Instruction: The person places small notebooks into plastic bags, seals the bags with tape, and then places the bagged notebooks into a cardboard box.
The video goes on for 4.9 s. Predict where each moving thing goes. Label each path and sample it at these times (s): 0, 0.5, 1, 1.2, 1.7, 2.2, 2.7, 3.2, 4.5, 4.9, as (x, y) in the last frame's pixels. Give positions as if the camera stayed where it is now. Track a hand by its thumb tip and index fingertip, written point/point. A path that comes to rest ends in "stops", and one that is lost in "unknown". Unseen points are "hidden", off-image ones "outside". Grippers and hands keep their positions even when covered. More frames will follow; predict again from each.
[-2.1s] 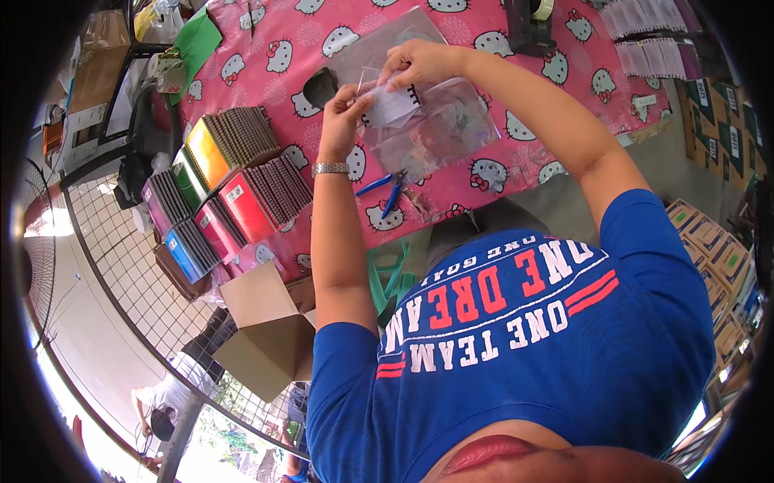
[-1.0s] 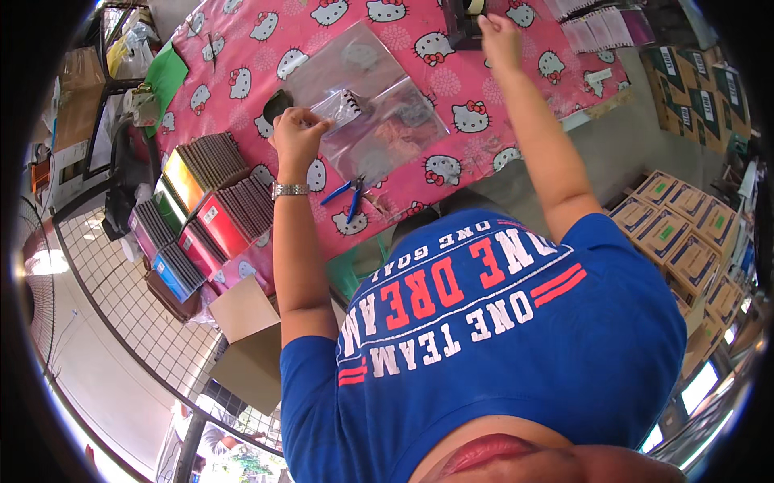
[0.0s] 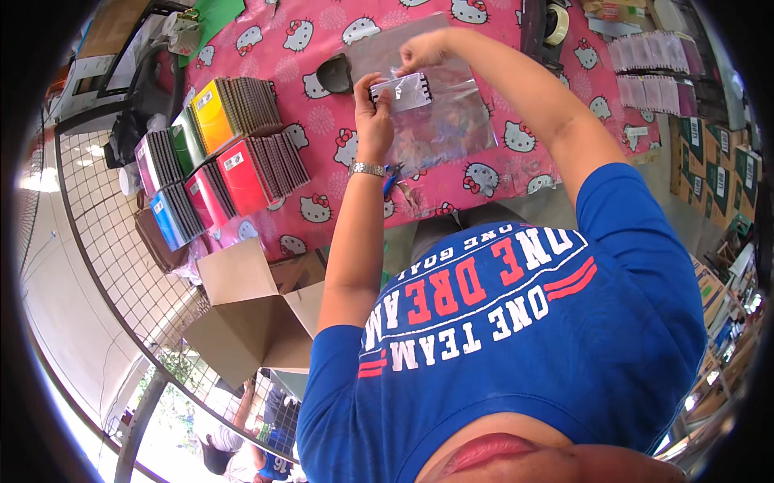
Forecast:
plastic-wrapped pack of notebooks: (403, 93) (380, 108) (434, 127) (439, 127) (430, 134) (433, 144) (424, 124) (428, 121) (643, 85) (711, 113)
left hand: (387, 88)/(388, 79) (387, 166)/(388, 157) (407, 112)/(408, 106) (372, 114)/(381, 98) (425, 121)/(429, 102) (414, 153)/(432, 128) (420, 135)/(410, 124) (422, 129)/(417, 108) (453, 79)/(453, 62) (414, 110)/(417, 100)
right hand: (400, 81)/(416, 69) (408, 115)/(382, 63) (451, 114)/(447, 87) (473, 109)/(462, 88) (441, 118)/(437, 103) (458, 152)/(452, 133) (432, 122)/(440, 124) (544, 53)/(540, 56) (599, 71)/(613, 65) (693, 97)/(684, 103)

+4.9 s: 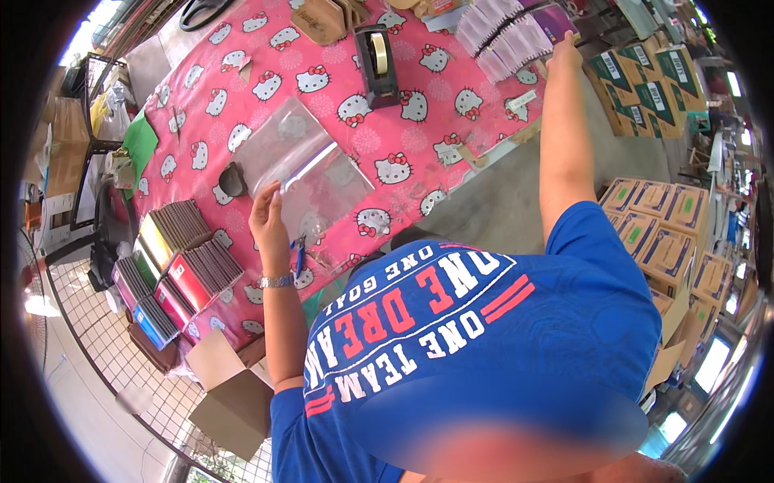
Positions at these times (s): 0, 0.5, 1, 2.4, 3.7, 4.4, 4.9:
bunch of assorted spiral notebooks: hidden hidden (135, 251) (149, 306) (235, 301) (274, 315) (252, 315)
red spiral notebook: (189, 283) (189, 283) (189, 283) (189, 283) (200, 271) (276, 340) (246, 327)
left hand: (276, 194)/(279, 184) (197, 276)/(195, 267) (127, 265)/(125, 265) (147, 314)/(145, 308) (224, 312)/(223, 301) (260, 335)/(263, 308) (239, 323)/(238, 314)
right hand: (567, 31)/(563, 43) (571, 23)/(579, 35) (149, 216)/(153, 202) (154, 220)/(153, 200) (201, 249)/(183, 214) (225, 352)/(214, 353) (157, 273)/(151, 263)

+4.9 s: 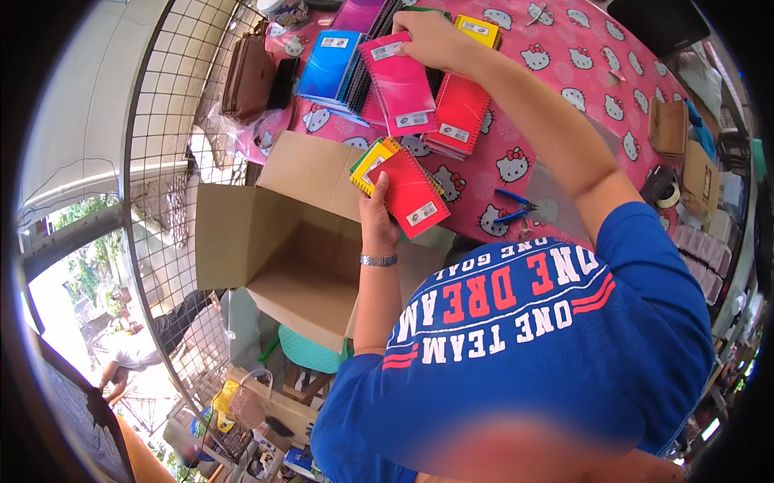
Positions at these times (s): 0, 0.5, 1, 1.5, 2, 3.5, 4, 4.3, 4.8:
bunch of assorted spiral notebooks: (399, 185) (400, 190) (406, 198) (521, 156) (520, 162) (543, 149) stops
red spiral notebook: (410, 193) (409, 195) (433, 232) hidden hidden hidden hidden hidden hidden
pink spiral notebook: (397, 77) (375, 109) (397, 201) hidden hidden hidden hidden hidden hidden
blue spiral notebook: (329, 65) (329, 65) (336, 66) hidden hidden (543, 148) stops
clear plastic bag: (562, 181) (562, 181) (562, 181) (562, 181) (562, 181) (562, 181) (600, 168) (636, 170) (637, 172)
left hand: (386, 177)/(383, 166) (341, 195)/(369, 169) (369, 192)/(385, 174) (522, 183)/(514, 147) (521, 179)/(517, 140) (496, 145)/(499, 129) (463, 206)/(468, 179) (500, 172)/(509, 156) (517, 164)/(522, 141)
right hand: (394, 48)/(399, 35) (368, 84)/(378, 64) (362, 97)/(346, 94) (529, 187)/(546, 133) (523, 177)/(547, 148) (496, 204)/(499, 195) (498, 193)/(500, 188) (520, 183)/(521, 173) (565, 165)/(565, 158)

